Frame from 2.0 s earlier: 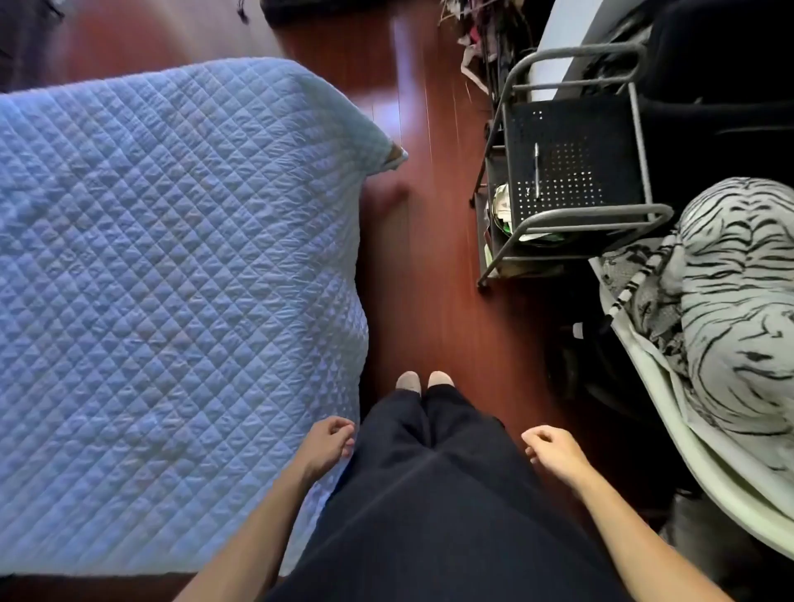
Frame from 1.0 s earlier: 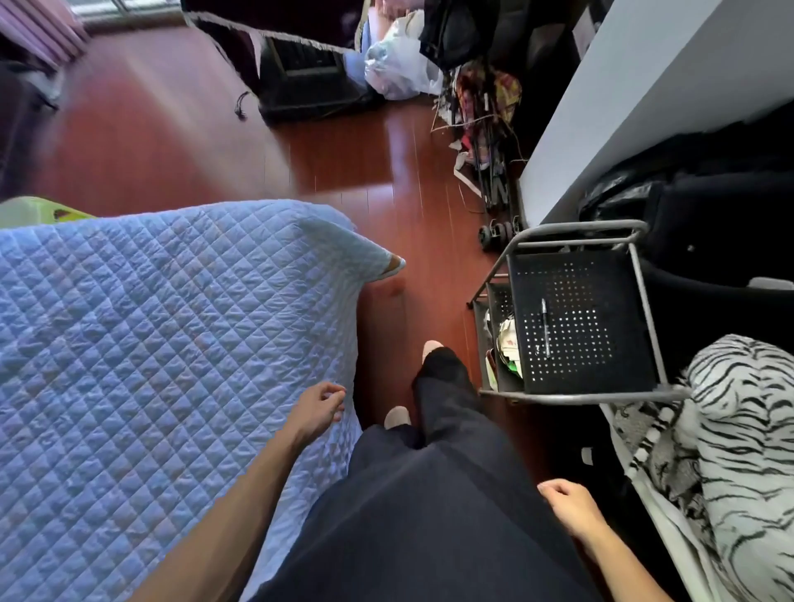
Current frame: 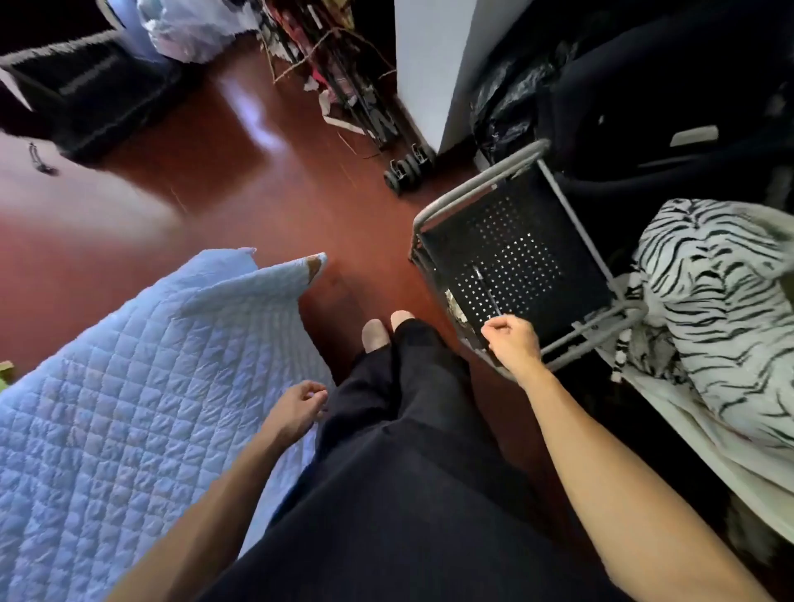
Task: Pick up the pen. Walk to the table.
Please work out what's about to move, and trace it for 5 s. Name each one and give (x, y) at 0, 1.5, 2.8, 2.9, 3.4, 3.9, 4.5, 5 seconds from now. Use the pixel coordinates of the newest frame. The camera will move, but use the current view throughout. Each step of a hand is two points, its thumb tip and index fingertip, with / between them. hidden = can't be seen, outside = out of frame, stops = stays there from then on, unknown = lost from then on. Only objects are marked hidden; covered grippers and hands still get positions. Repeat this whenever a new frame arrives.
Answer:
clear pen barrel with black grip: (489, 294) (424, 303) (208, 25) (188, 1) outside outside outside outside
clear pen cap with black clip: (479, 274) (403, 265) outside outside outside outside outside outside
left hand: (320, 395)/(326, 399) (293, 385)/(305, 387) (110, 157)/(116, 153) (86, 135)/(92, 128) (66, 150)/(55, 139) outside outside outside
right hand: (485, 333)/(482, 332) (411, 292)/(409, 293) (186, 2)/(183, 9) outside outside outside outside outside

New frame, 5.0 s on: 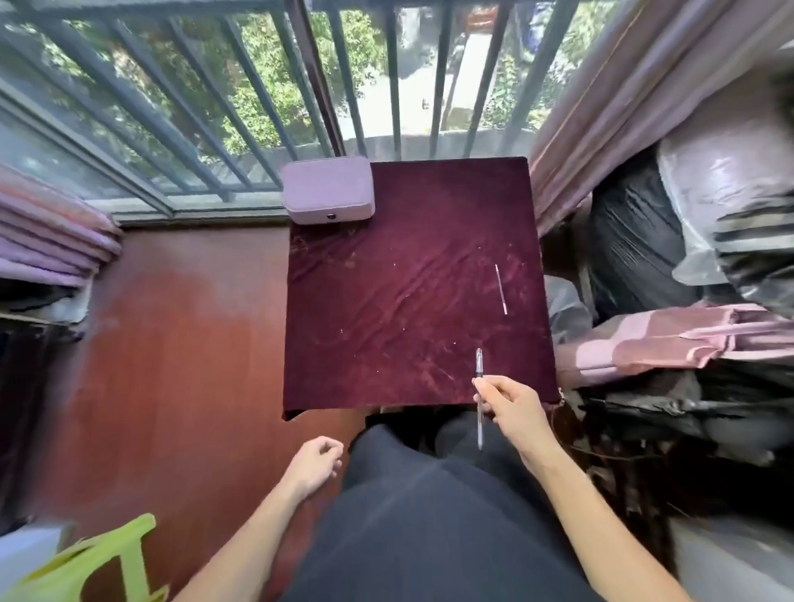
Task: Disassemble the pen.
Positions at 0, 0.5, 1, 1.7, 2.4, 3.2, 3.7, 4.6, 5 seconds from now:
clear pen barrel with black grip: (480, 407) (435, 379) (421, 371) (414, 357) (415, 330) (411, 323) (397, 320) (397, 314) (413, 318)
clear pen cap with black clip: (479, 361) (435, 340) (416, 340) (421, 327) (421, 322) (415, 316) (399, 275) stops
small metal pen tip cone: hidden hidden hidden hidden hidden hidden (397, 315) (398, 308) (415, 312)
left hand: (334, 456)/(340, 461) (413, 355)/(421, 362) (416, 353)/(420, 354) (417, 340)/(421, 339) (414, 328)/(421, 340) (409, 323)/(418, 327) (397, 322)/(405, 321) (396, 315)/(402, 317) (411, 320)/(417, 323)
right hand: (478, 385)/(472, 390) (429, 360)/(434, 357) (413, 363)/(420, 353) (423, 328)/(418, 328) (424, 328)/(418, 330) (418, 321)/(414, 321) (402, 272)/(400, 272) (408, 290)/(405, 295) (415, 310)/(415, 314)

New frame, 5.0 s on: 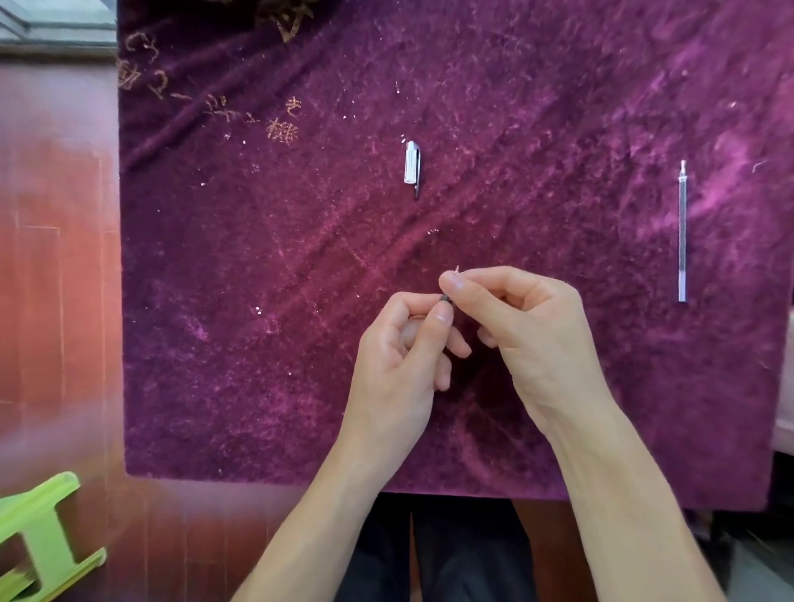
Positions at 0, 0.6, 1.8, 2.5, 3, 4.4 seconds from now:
clear pen barrel with black grip: (444, 302) (443, 328) (418, 317) (416, 315) (396, 291) (407, 299)
small metal pen tip cone: (452, 284) (450, 311) (424, 302) (437, 264) (440, 160) (436, 168)
thin pen ink refill: hidden hidden hidden (429, 293) (407, 272) (416, 277)
left hand: (439, 308)/(456, 315) (429, 336)/(454, 342) (402, 319)/(436, 323) (400, 313)/(435, 324) (382, 292)/(417, 301) (390, 297)/(426, 303)
right hand: (455, 279)/(452, 288) (464, 304)/(443, 306) (435, 293)/(418, 295) (448, 259)/(437, 259) (448, 159)/(445, 151) (440, 290)/(427, 285)

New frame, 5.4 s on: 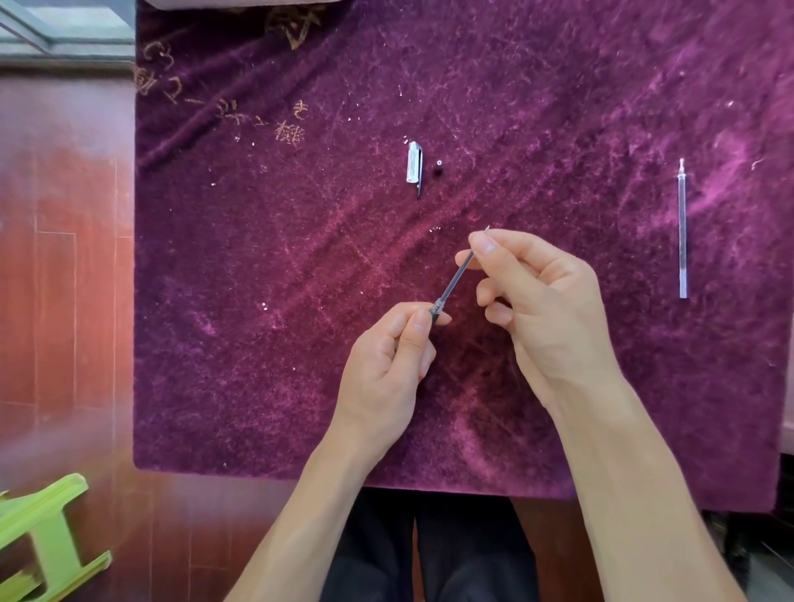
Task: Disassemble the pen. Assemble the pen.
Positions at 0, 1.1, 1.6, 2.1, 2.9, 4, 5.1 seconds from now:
clear pen barrel with black grip: (435, 312) (425, 303) (424, 301) (422, 300) (423, 301) (428, 310) (429, 309)
thin pen ink refill: (458, 274) (733, 230) (737, 232) (697, 229) stops
thin pen ink refill: (682, 230) (682, 230) (682, 230) (684, 233) (628, 241) (484, 248) (450, 268)
left hand: (418, 309)/(448, 321) (410, 297)/(443, 311) (407, 296)/(439, 310) (406, 295)/(439, 309) (407, 296)/(439, 307) (408, 305)/(442, 313) (411, 306)/(443, 312)
right hand: (483, 242)/(474, 244) (723, 161)/(711, 154) (714, 163)/(712, 160) (682, 162)/(679, 169) (650, 165)/(639, 182) (537, 198)/(521, 204) (471, 238)/(463, 244)

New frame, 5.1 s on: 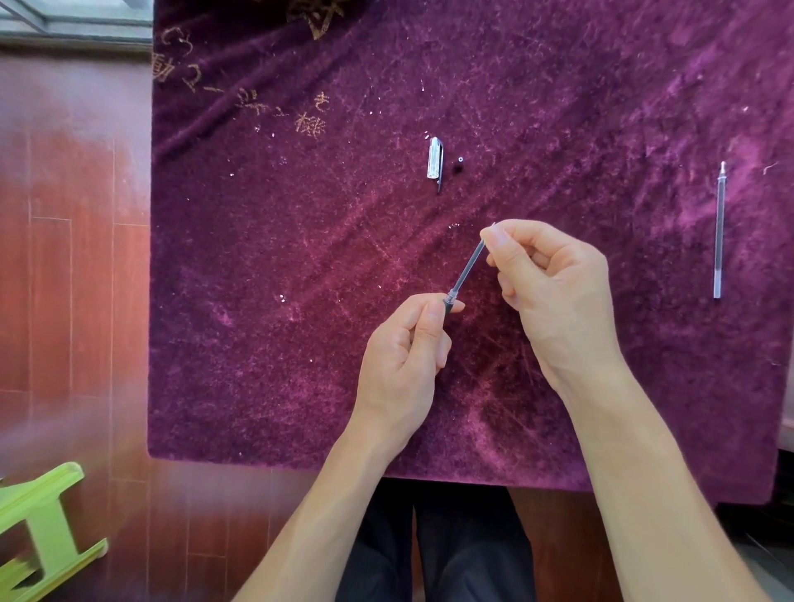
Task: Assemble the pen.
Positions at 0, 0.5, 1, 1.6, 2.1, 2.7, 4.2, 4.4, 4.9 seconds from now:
small metal pen tip cone: (458, 164) (458, 164) (458, 164) (458, 164) (463, 161) (465, 263) (451, 291) stops
thin pen ink refill: (470, 264) (455, 284) (449, 282) (443, 276) (444, 277) (449, 282) hidden hidden hidden
right hand: (493, 235)/(485, 241) (470, 277)/(461, 284) (465, 271)/(456, 282) (466, 161)/(469, 150) (466, 163)/(462, 160) (475, 262)/(461, 258) (465, 284)/(448, 283) (467, 290)/(449, 284) (467, 294)/(451, 292)

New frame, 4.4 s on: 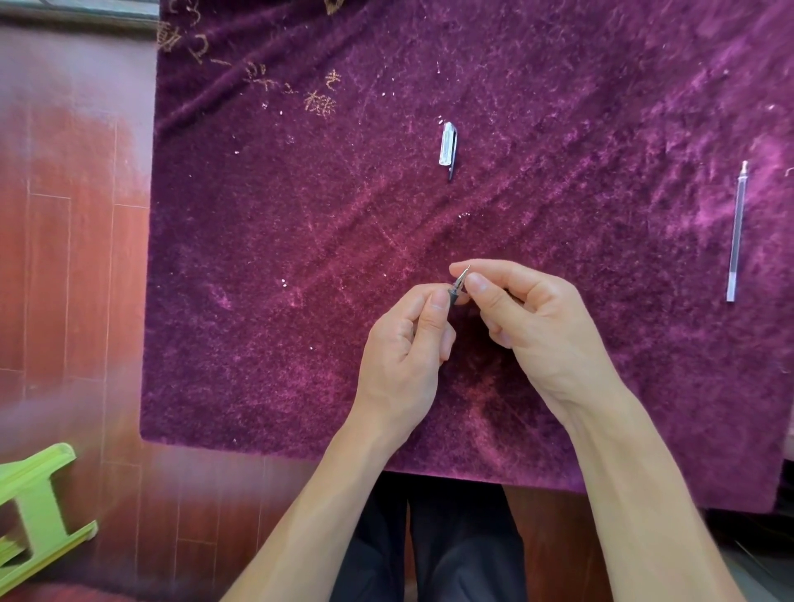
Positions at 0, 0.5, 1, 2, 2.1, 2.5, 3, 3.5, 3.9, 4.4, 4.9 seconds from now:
clear pen barrel with black grip: (452, 298) (455, 300) (455, 298) (446, 290) (444, 289) (438, 287) (440, 285) (451, 293) stops
clear pen cap with black clip: (448, 145) (448, 145) (448, 145) (448, 145) (448, 145) (447, 145) (447, 157) (489, 248) (491, 243) (473, 256) (471, 267)
small metal pen tip cone: (460, 281) (463, 283) (464, 283) (453, 273) (451, 272) (443, 269) (444, 267) (462, 270) (470, 273) hidden hidden
left hand: (435, 292)/(466, 296) (438, 293)/(468, 296) (440, 293)/(469, 296) (434, 290)/(459, 294) (432, 289)/(459, 295) (427, 286)/(456, 294) (429, 286)/(449, 289) (439, 296)/(466, 298) stops
right hand: (475, 282)/(457, 275) (475, 286)/(458, 283) (473, 283)/(460, 283) (484, 232)/(478, 224) (481, 198)/(476, 193) (450, 129)/(454, 109) (447, 144)/(447, 130) (501, 236)/(503, 225) (502, 236)/(506, 220) (482, 252)/(483, 233) (480, 264)/(483, 247)

